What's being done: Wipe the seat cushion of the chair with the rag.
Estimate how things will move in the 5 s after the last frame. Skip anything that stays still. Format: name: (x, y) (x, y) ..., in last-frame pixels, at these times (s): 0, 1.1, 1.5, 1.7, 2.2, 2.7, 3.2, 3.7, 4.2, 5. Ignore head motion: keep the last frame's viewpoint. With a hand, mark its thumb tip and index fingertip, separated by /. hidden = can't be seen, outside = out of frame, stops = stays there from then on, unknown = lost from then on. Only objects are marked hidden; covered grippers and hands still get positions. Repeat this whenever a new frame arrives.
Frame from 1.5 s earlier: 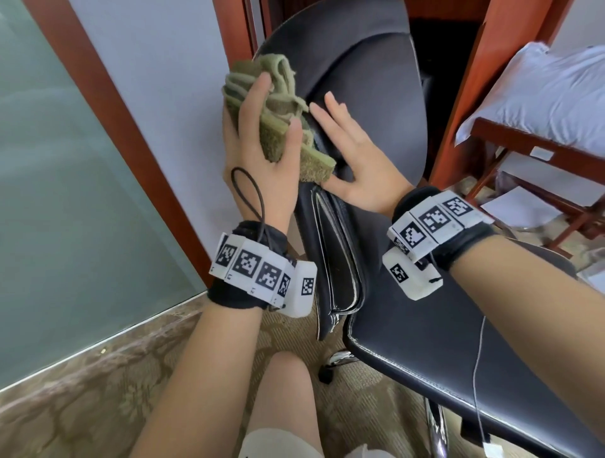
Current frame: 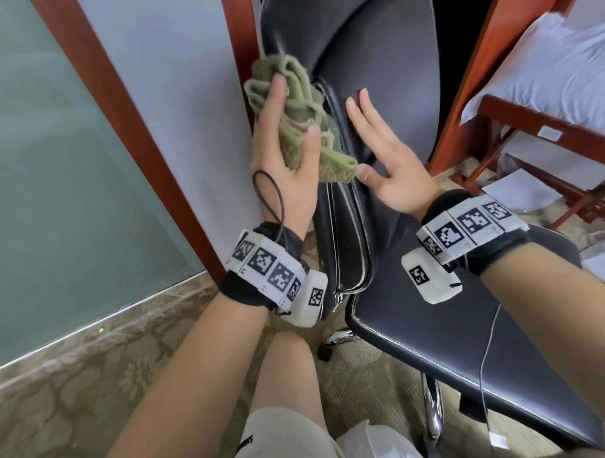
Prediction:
green rag: (299, 118) (319, 203) (304, 144) (307, 157) (311, 142) (321, 211) (286, 94) (312, 176) (310, 195) (322, 243)
left hand: (309, 126)/(278, 86) (324, 202)/(306, 177) (307, 151)/(279, 119) (309, 164)/(285, 134) (302, 144)/(277, 115) (321, 211)/(300, 186) (279, 89)/(258, 55) (309, 176)/(287, 146) (307, 188)/(289, 163) (317, 241)/(304, 219)
right hand: (354, 165)/(350, 105) (373, 181)/(368, 135) (361, 184)/(361, 143) (376, 192)/(364, 144) (375, 191)/(365, 144) (375, 193)/(361, 142) (372, 189)/(361, 139) (374, 190)/(361, 139) (359, 183)/(360, 141) (368, 188)/(361, 142)

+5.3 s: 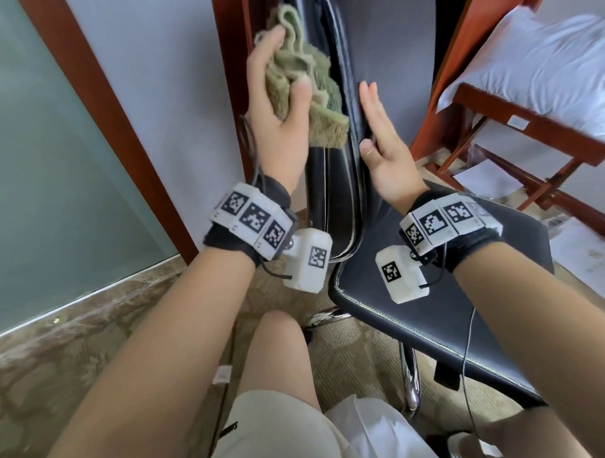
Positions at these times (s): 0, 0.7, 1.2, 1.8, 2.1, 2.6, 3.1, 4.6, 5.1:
green rag: (302, 83) (311, 179) (312, 221) (308, 171) (311, 210) (309, 183) (312, 204) (311, 230) (310, 244)
left hand: (300, 83)/(277, 44) (307, 175)/(293, 154) (310, 218)/(299, 198) (306, 172)/(287, 146) (309, 207)/(294, 188) (302, 180)/(290, 154) (316, 200)/(293, 180) (309, 228)/(296, 218) (310, 239)/(297, 231)
right hand: (364, 144)/(362, 91) (354, 139)/(361, 102) (372, 175)/(376, 144) (372, 182)/(373, 145) (371, 181)/(373, 146) (369, 178)/(374, 145) (363, 179)/(373, 145) (369, 191)/(377, 157) (373, 217)/(376, 177)

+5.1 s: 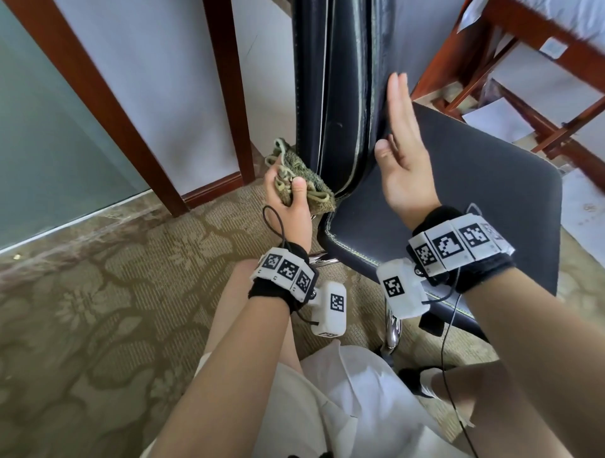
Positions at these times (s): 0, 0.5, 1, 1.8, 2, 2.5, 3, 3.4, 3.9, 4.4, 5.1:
green rag: (300, 178) (299, 134) (299, 198) (289, 157) (288, 159) (290, 147) (290, 153) (292, 135) (288, 171) (292, 148) (292, 159)
left hand: (300, 172)/(284, 162) (295, 130)/(270, 114) (295, 194)/(280, 185) (286, 153)/(266, 141) (288, 155)/(269, 145) (287, 144)/(275, 127) (289, 152)/(280, 140) (287, 136)/(270, 120) (284, 168)/(272, 162) (294, 147)/(278, 135) (293, 158)/(278, 146)
right hand: (384, 144)/(395, 86) (378, 136)/(392, 91) (376, 134)/(392, 89) (359, 115)/(379, 67) (351, 123)/(376, 79) (347, 129)/(371, 92) (347, 166)/(362, 130) (344, 190)/(350, 170) stops

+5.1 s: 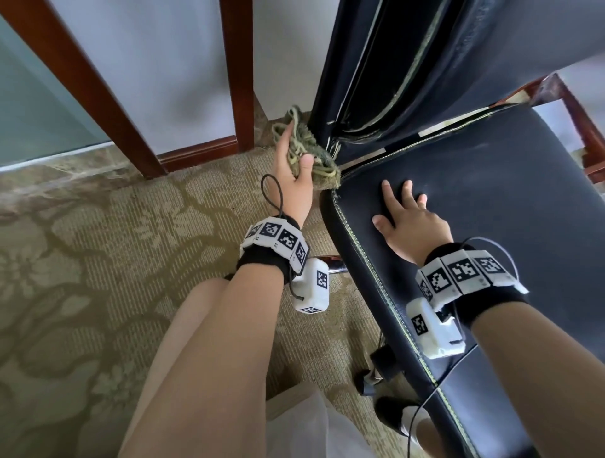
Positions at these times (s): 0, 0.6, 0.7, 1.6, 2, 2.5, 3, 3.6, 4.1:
green rag: (307, 151) (303, 165) (309, 151) (310, 145) (314, 134) (319, 122) (310, 113) (307, 130) (308, 131)
left hand: (309, 151)/(290, 126) (300, 161)/(287, 140) (306, 145)/(290, 121) (327, 146)/(296, 125) (328, 118)/(298, 98) (349, 170)/(285, 94) (342, 118)/(294, 86) (327, 143)/(293, 111) (327, 141)/(293, 106)

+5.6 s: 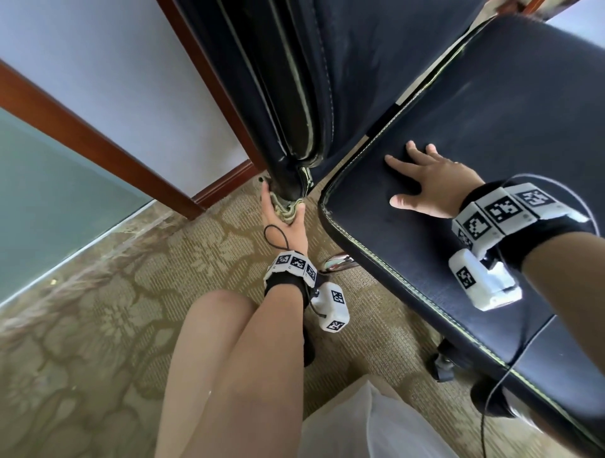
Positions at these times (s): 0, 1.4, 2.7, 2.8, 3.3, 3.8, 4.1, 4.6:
green rag: (284, 201) (286, 164) (280, 154) (282, 155) (288, 173) (284, 163) (287, 171) (282, 162)
left hand: (302, 203)/(264, 182) (323, 172)/(256, 142) (311, 149)/(253, 138) (312, 150)/(256, 135) (312, 178)/(267, 154) (316, 159)/(260, 148) (313, 175)/(267, 154) (311, 161)/(261, 142)
right hand: (388, 196)/(384, 154) (388, 185)/(387, 146) (388, 185)/(388, 148) (390, 184)/(389, 147) stops

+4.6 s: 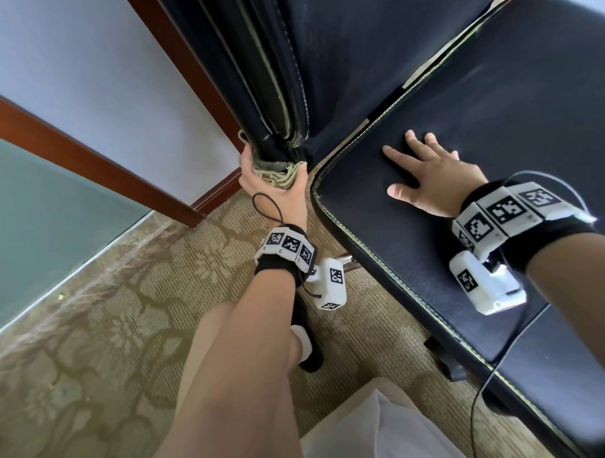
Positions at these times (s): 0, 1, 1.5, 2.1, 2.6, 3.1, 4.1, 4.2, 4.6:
green rag: (273, 169) (277, 168) (273, 165) (283, 178) (278, 171) (280, 175) (271, 178) (265, 173) (278, 172)
left hand: (303, 167)/(249, 150) (306, 187)/(237, 153) (303, 156)/(242, 145) (306, 185)/(243, 162) (303, 168)/(245, 148) (300, 180)/(248, 150) (296, 179)/(243, 160) (294, 168)/(232, 158) (310, 169)/(251, 153)

